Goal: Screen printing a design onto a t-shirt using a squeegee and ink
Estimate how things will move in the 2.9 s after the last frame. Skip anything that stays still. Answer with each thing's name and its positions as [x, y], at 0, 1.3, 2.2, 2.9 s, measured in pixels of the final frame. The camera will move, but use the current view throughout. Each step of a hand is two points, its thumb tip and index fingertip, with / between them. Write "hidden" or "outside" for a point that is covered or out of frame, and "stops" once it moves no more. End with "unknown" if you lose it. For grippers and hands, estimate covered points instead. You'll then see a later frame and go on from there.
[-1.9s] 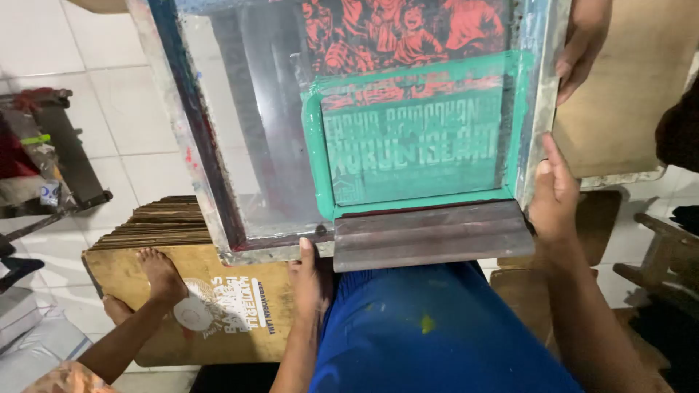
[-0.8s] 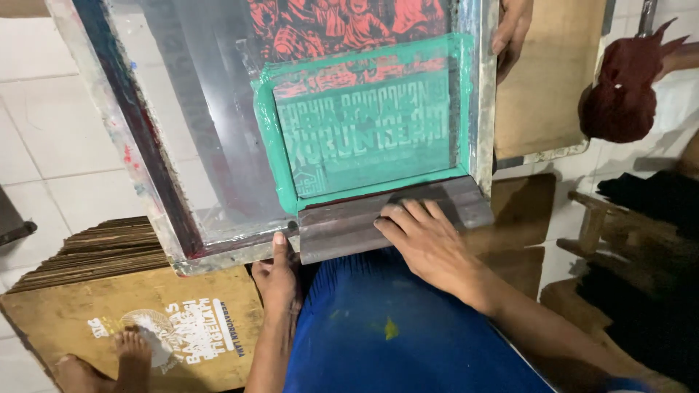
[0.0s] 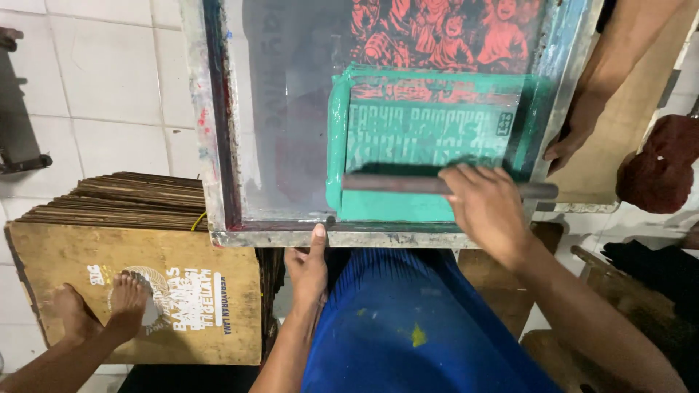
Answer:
screen printing frame with green ink: [382, 87] [368, 83] [377, 81] [380, 78]
dark metal squeegee: [448, 187] [432, 219] [436, 214] [423, 233]
left hand: [321, 237]/[307, 244] [315, 229]/[300, 260] [315, 238]/[303, 239] [227, 177]/[199, 172]
right hand: [448, 193]/[443, 186] [453, 224]/[432, 206] [440, 216]/[432, 210] [546, 223]/[541, 235]

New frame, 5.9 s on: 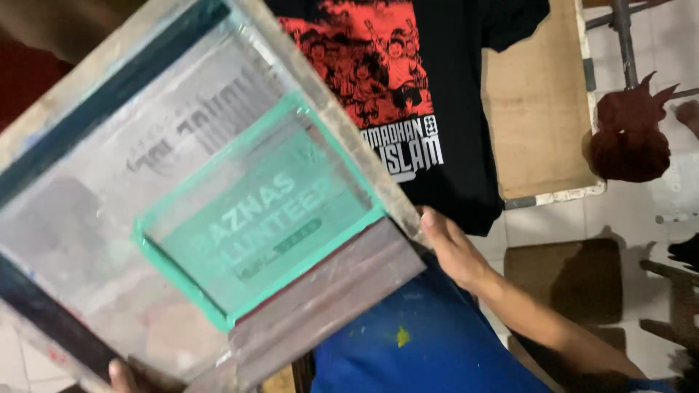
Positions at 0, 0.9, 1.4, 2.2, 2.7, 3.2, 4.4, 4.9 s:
screen printing frame with green ink: [180, 207] [333, 139] [334, 138] [340, 135] [336, 133] [338, 133] [336, 137] [336, 127]
dark metal squeegee: [325, 305] [405, 245] [405, 242] [406, 236] stops
right hand: [422, 212]/[414, 202] [524, 233]/[516, 211] [520, 230]/[517, 209] [506, 225]/[510, 205] [500, 221]/[508, 201] [501, 218]/[507, 200] [499, 223]/[503, 201] [497, 130]/[498, 102]

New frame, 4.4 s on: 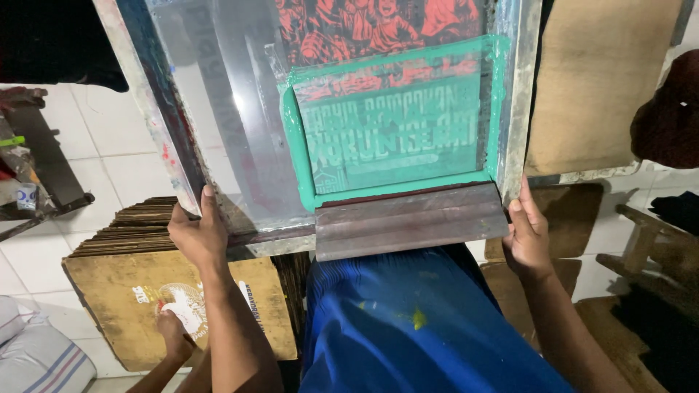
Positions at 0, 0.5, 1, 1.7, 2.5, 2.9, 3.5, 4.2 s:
left hand: [207, 183]/[204, 200] [207, 184]/[205, 189] [210, 186]/[205, 192] [191, 210]/[153, 209] [270, 236]/[280, 233] [267, 238]/[266, 267] [289, 239]/[282, 261] [294, 236]/[285, 251]
right hand: [510, 203]/[518, 176] [540, 105]/[551, 67] [534, 92]/[547, 49] [534, 86]/[545, 54] [529, 90]/[538, 57] [528, 91]/[538, 57] [533, 89]/[542, 58] [534, 87]/[542, 55]

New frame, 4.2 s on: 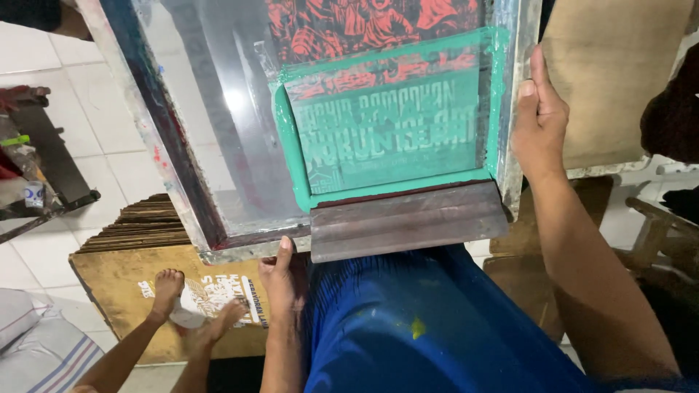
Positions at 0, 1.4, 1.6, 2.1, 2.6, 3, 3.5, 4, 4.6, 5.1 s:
dark metal squeegee: [407, 223] [407, 223] [407, 223] [407, 223] [402, 225] [416, 197] [421, 197] [412, 82] [398, 91] [405, 201]
left hand: [287, 238]/[279, 253] [290, 237]/[284, 231] [291, 236]/[279, 228] [290, 236]/[283, 235] [296, 234]/[288, 239] [291, 236]/[280, 236] [292, 236]/[278, 233] stops
right hand: [529, 85]/[539, 51] [524, 88]/[538, 52] [526, 84]/[540, 49] [526, 84]/[541, 49] [392, 259]/[383, 219] [407, 220]/[389, 201] [413, 209]/[404, 198] [403, 97]/[397, 79] [400, 98]/[381, 88] [399, 201]/[390, 194]

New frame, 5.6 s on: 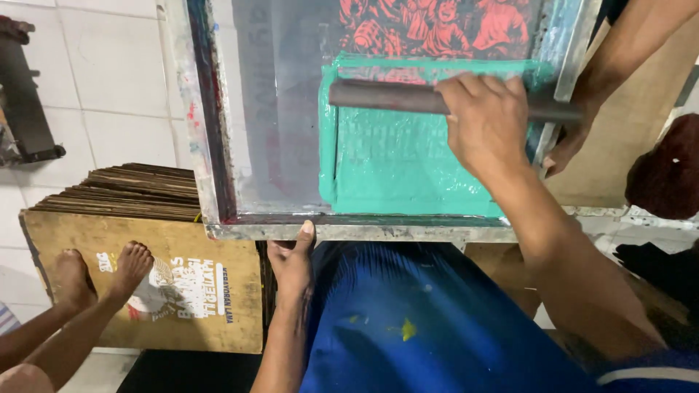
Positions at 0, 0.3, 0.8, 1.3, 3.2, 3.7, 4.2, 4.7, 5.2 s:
screen printing frame with green ink: [374, 79] [380, 77] [384, 68] [377, 69] outside outside [553, 143] [356, 87] [361, 85]
dark metal squeegee: [453, 102] [443, 170] [432, 221] [430, 227] outside outside [525, 306] [414, 220] [415, 227]
left hand: [312, 220]/[287, 213] [313, 222]/[291, 212] [311, 216]/[287, 209] [218, 167]/[188, 161] outside/[553, 340] [556, 364]/[515, 288] [340, 200]/[323, 181] [212, 159]/[207, 166] [208, 158]/[206, 164]
right hand: [450, 117]/[444, 100] [438, 169]/[429, 166] [429, 230]/[420, 220] [560, 217]/[535, 213] unknown

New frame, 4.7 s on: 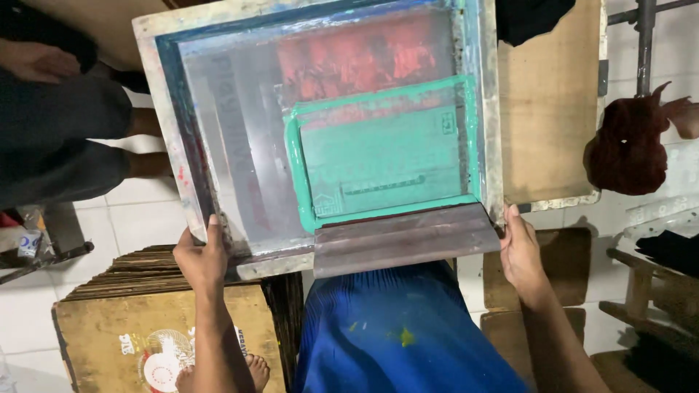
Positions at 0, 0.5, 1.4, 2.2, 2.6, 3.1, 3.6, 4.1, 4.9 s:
left hand: [212, 216]/[210, 225] [209, 215]/[208, 222] [213, 216]/[212, 227] [213, 218]/[208, 215] [213, 218]/[210, 218] [215, 217]/[210, 223] [218, 216]/[214, 224] [216, 219]/[213, 226] [218, 263]/[219, 273]
right hand: [516, 213]/[502, 202] [501, 220]/[505, 198] [498, 219]/[501, 195] [494, 218]/[502, 197] [493, 217]/[501, 195] [496, 221]/[500, 196] [495, 222]/[498, 197] [494, 219]/[502, 195] [509, 130]/[509, 115]

